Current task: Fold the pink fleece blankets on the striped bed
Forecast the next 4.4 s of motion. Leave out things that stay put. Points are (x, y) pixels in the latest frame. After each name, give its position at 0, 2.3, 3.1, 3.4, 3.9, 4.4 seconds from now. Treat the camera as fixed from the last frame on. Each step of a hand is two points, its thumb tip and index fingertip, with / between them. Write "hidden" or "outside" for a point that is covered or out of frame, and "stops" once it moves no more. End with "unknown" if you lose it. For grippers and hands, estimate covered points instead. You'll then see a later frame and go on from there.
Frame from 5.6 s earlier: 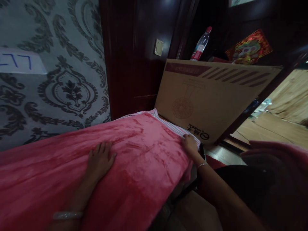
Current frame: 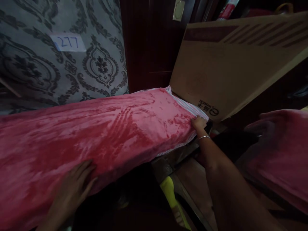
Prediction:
pink fleece blanket: (82, 141) (82, 141) (90, 145) (91, 146) (83, 157) (75, 155)
left hand: (96, 177)/(96, 167) (108, 182)/(108, 173) (126, 164)/(129, 165) (125, 169)/(130, 167) (56, 205)/(60, 193) (46, 202)/(52, 206)

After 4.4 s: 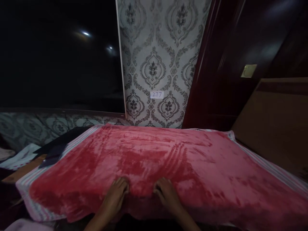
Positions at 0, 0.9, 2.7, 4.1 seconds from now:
pink fleece blanket: (149, 164) (149, 152) stops
left hand: (128, 189)/(127, 194) (115, 190)/(116, 175) (120, 171)/(125, 160) (157, 179)/(158, 167)
right hand: (156, 191)/(154, 193) (154, 188)/(150, 186) (144, 195)/(142, 178) outside

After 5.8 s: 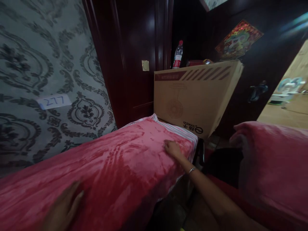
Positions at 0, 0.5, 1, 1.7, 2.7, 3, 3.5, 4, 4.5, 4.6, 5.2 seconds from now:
pink fleece blanket: (91, 180) (91, 180) (91, 180) (91, 180) (91, 180) (91, 180) (91, 180) (91, 180) (100, 196) (100, 197) (97, 208)
right hand: (165, 146)/(164, 143) (168, 131)/(169, 132) (167, 131)/(168, 130) (148, 143)/(149, 140) (117, 180)/(113, 170) (116, 179)/(113, 170) (117, 178)/(114, 168) (60, 217)/(60, 209) (57, 222)/(55, 215) (56, 221)/(55, 217) outside/(46, 223)

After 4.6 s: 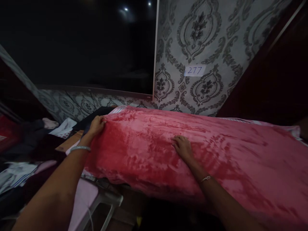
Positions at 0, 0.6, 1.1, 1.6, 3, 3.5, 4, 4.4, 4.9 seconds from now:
pink fleece blanket: (178, 149) (179, 154) (179, 155) (180, 159) (208, 158) (216, 155) (181, 151) (185, 157) (185, 155)
left hand: (105, 122)/(106, 121) (99, 118)/(99, 117) (97, 117)/(97, 117) (99, 118)/(99, 118) (100, 84)/(100, 84) (97, 69)/(99, 72) unknown
right hand: (173, 143)/(171, 139) (168, 146)/(169, 139) (172, 141)/(169, 143) (180, 136)/(177, 136) (246, 121)/(241, 127) (285, 101)/(271, 104) (199, 120)/(196, 122) (188, 131)/(184, 129) (259, 146)/(249, 140)

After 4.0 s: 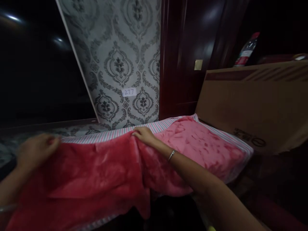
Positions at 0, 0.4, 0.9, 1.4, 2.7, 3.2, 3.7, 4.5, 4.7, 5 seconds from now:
pink fleece blanket: (140, 164) (145, 166) (146, 164) (149, 166) (150, 168) (149, 166) (157, 162) (153, 164) (156, 162) (157, 164)
right hand: (133, 134)/(132, 136) (127, 145)/(125, 145) (178, 137)/(173, 135) (181, 140)/(177, 137) (188, 132)/(184, 132) (179, 134)/(176, 135) (172, 151)/(169, 151) (216, 140)/(217, 142) (228, 131)/(226, 129) (225, 122)/(220, 122)

